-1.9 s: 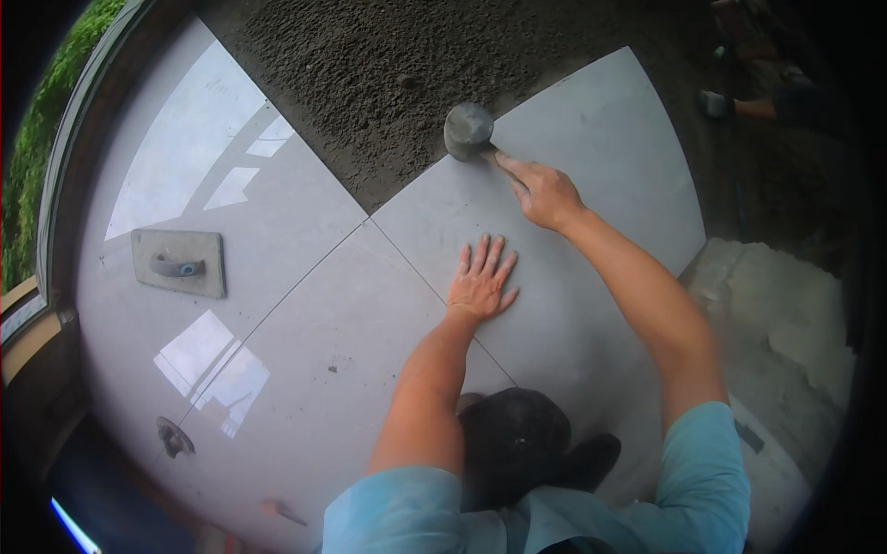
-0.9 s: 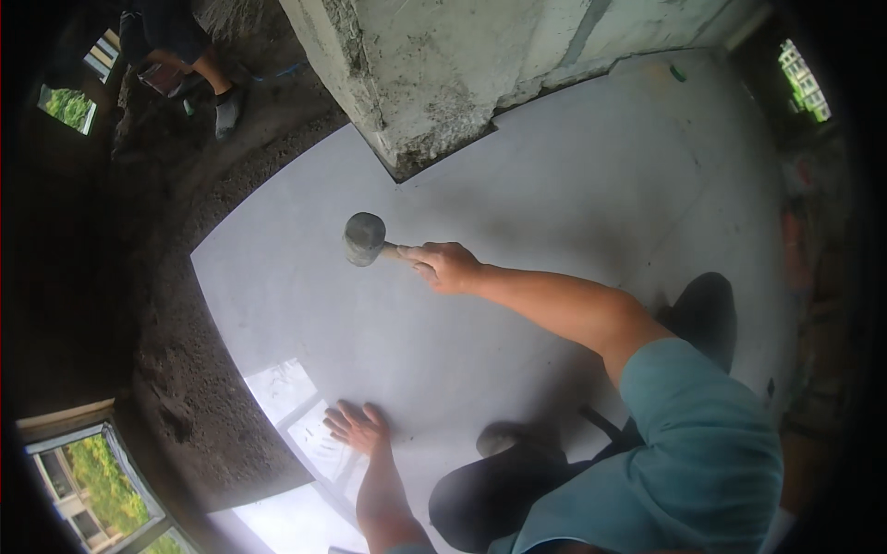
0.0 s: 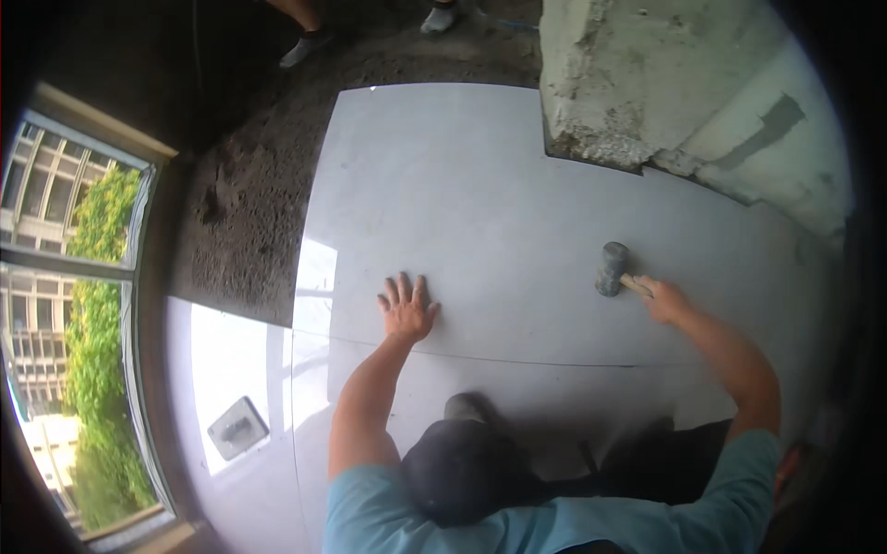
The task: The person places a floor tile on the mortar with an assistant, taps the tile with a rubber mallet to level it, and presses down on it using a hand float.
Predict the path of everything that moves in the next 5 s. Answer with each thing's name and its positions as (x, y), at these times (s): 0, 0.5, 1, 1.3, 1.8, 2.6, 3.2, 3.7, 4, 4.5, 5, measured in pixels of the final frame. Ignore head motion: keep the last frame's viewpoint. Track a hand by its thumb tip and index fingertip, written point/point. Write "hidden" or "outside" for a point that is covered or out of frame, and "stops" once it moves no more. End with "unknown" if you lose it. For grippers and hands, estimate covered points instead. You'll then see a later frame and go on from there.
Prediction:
rubber mallet with wooden handle: (622, 276) (575, 242) (389, 212) (404, 217) (404, 226) (371, 250) (361, 244) (383, 222) (381, 219) (379, 224) (498, 271)
left hand: (433, 306)/(416, 277) (379, 299)/(356, 283) (374, 297)/(357, 282) (378, 300)/(363, 285) (385, 308)/(370, 293) (371, 315)/(351, 304) (367, 308)/(346, 298) (376, 299)/(359, 282) (378, 299)/(360, 283) (373, 299)/(358, 282) (436, 360)/(428, 347)
right hand: (645, 297)/(637, 276) (601, 261)/(590, 237) (393, 234)/(406, 229) (403, 241)/(415, 237) (402, 248)/(413, 245) (384, 264)/(393, 260) (383, 260)/(388, 259) (386, 240)/(402, 237) (312, 325)/(305, 325) (402, 252)/(402, 234) (556, 304)/(552, 290)

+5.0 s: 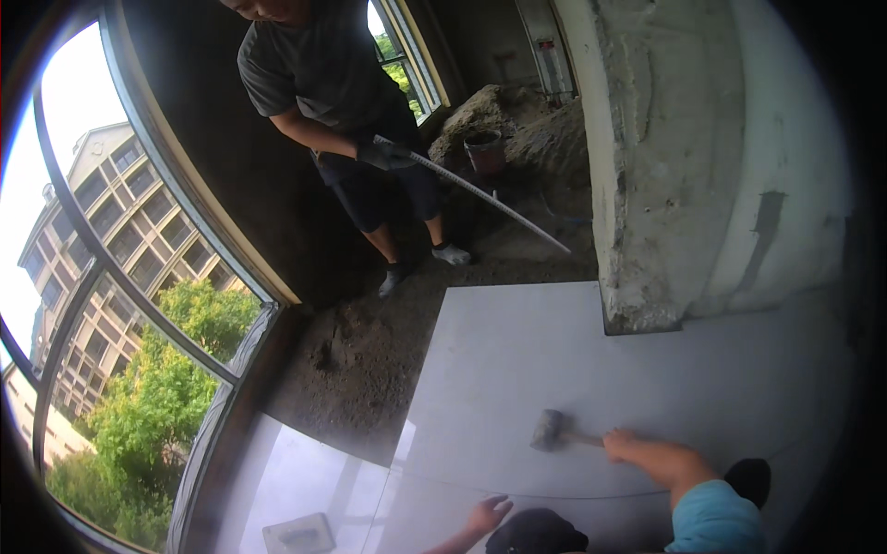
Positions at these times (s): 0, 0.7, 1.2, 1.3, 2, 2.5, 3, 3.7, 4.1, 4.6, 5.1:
rubber mallet with wooden handle: (565, 435) (624, 438) (712, 440) (725, 427) (761, 445) (770, 444) (788, 407) (785, 392) (778, 428) (778, 382) (779, 393)
left hand: (510, 504)/(503, 496) (551, 448)/(541, 449) (654, 486)/(670, 444) (680, 465)/(686, 422) (717, 357)/(715, 321) (706, 327)/(701, 304) (707, 330)/(705, 313) (713, 339)/(707, 309) (717, 359)/(723, 320) (709, 455)/(726, 418) (717, 454)/(731, 419)
right hand: (614, 452)/(611, 442) (661, 439)/(658, 438) (724, 464)/(724, 463) (734, 451)/(733, 452) (765, 464)/(764, 463) (774, 469)/(776, 460) (790, 445)/(799, 420) (787, 427)/(796, 400) (774, 457)/(783, 435) (781, 418)/(789, 395) (784, 421)/(789, 402)

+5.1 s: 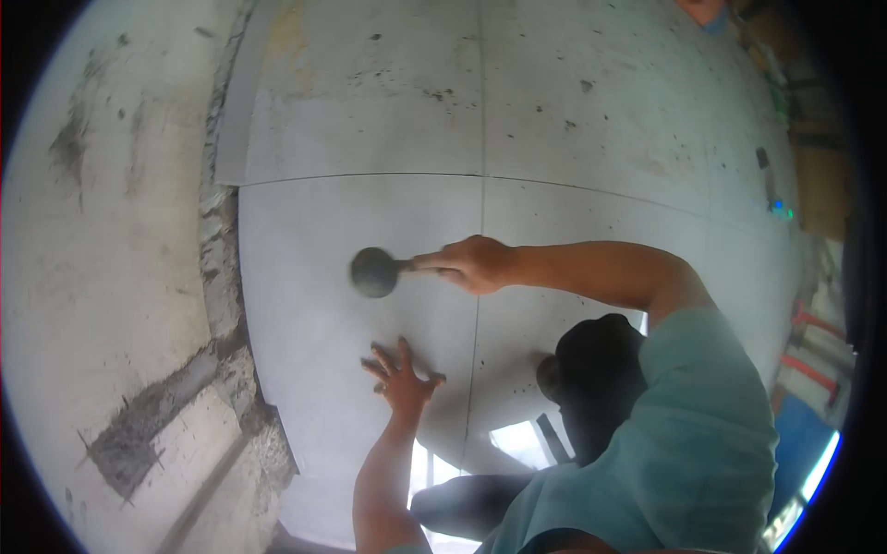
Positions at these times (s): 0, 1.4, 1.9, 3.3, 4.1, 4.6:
rubber mallet with wooden handle: (389, 269) (475, 239) (405, 283) (422, 517) (426, 530) (407, 511)
left hand: (443, 382)/(400, 339) (447, 369)/(407, 327) (472, 435)/(429, 426) (434, 411)/(418, 406) (443, 429)/(421, 426) (431, 525)/(414, 527)
right hand: (447, 276)/(417, 263) (503, 246)/(509, 235) (430, 278)/(439, 258) (421, 509)/(416, 501) (425, 525)/(421, 514) (414, 511)/(416, 499)

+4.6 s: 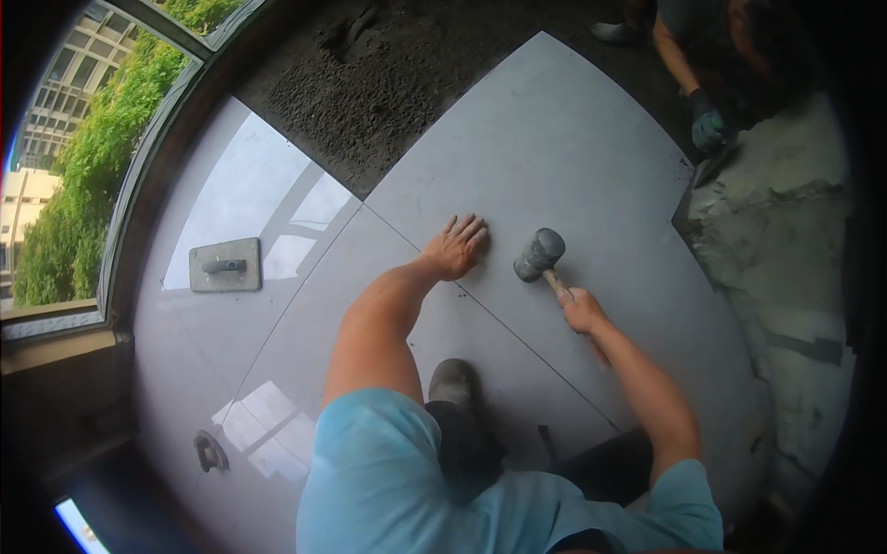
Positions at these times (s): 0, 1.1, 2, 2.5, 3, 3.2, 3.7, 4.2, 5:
rubber mallet with wooden handle: (546, 269) (486, 165) (533, 300) (538, 277) (591, 193) (623, 224) (590, 284) (554, 174) (456, 157)
left hand: (480, 260)/(485, 228) (471, 276)/(470, 241) (470, 277)/(472, 238) (481, 285)/(490, 247) (480, 286)/(487, 248) (491, 286)/(499, 250) unknown
right hand: (559, 292)/(565, 306) (502, 193)/(504, 213) (540, 324)/(544, 331) (544, 303)/(547, 299) (593, 222)/(594, 232) (623, 242)/(623, 247) (596, 305)/(600, 312) (560, 193)/(563, 204) (475, 173)/(486, 178)

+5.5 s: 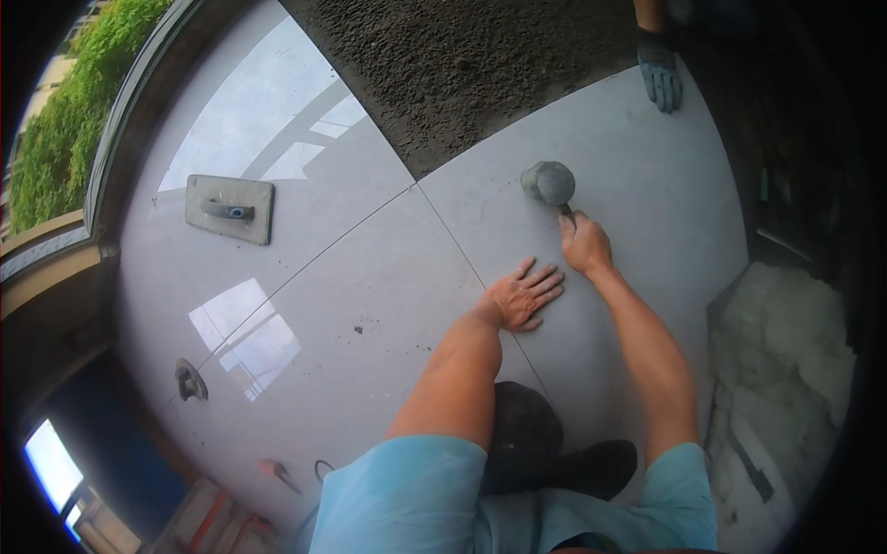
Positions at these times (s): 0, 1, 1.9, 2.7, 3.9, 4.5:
rubber mallet with wooden handle: (554, 193) (566, 170) (509, 17) (589, 176) (574, 335) (631, 439)
left hand: (541, 321)/(562, 286) (540, 320)/(559, 286) (541, 324)/(563, 289) (537, 324)/(558, 288) (521, 304)/(545, 271) (541, 386)/(579, 372)
right hand: (565, 215)/(570, 218) (592, 203)/(596, 175) (537, 27)/(520, 11) (606, 218)/(608, 181) (580, 377)/(587, 358) (611, 452)/(605, 448)

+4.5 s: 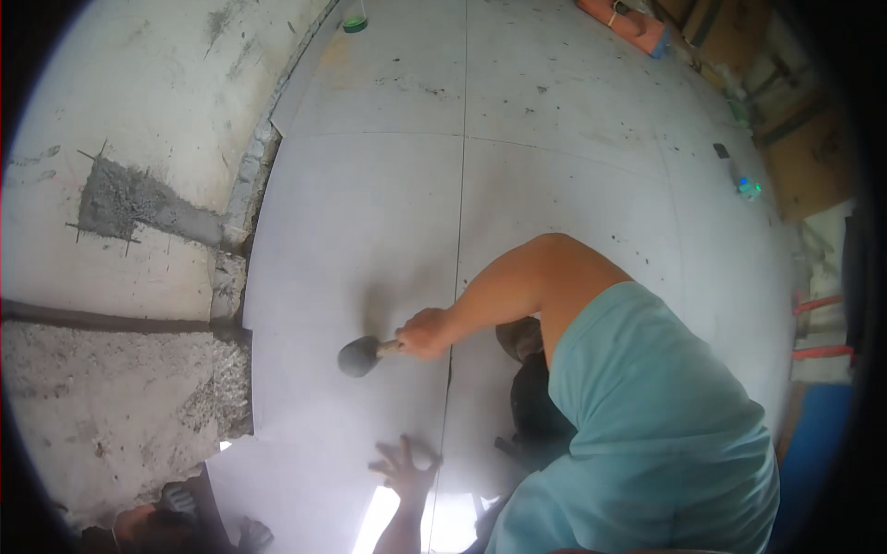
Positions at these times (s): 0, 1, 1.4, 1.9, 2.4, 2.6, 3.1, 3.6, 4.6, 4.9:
rubber mallet with wooden handle: (373, 352) (350, 335) (374, 332) (429, 363) (418, 290) (417, 271) (433, 281) (434, 353) (378, 396) (393, 456)
left hand: (443, 466)/(404, 441) (448, 443)/(402, 422) (453, 447)/(420, 425) (279, 357)/(253, 364) (253, 368)/(251, 380) (251, 372)/(250, 383) (261, 369)/(251, 373) (269, 368)/(257, 370) (415, 491)/(389, 491) (416, 502)/(388, 504)
right hand: (408, 353)/(414, 345) (385, 337)/(396, 329) (404, 342)/(420, 337) (453, 354)/(464, 346) (453, 288)/(462, 284) (451, 269)/(459, 266) (469, 269)/(476, 262) (454, 341)/(459, 328) (397, 395)/(394, 386) (399, 437)/(388, 427)

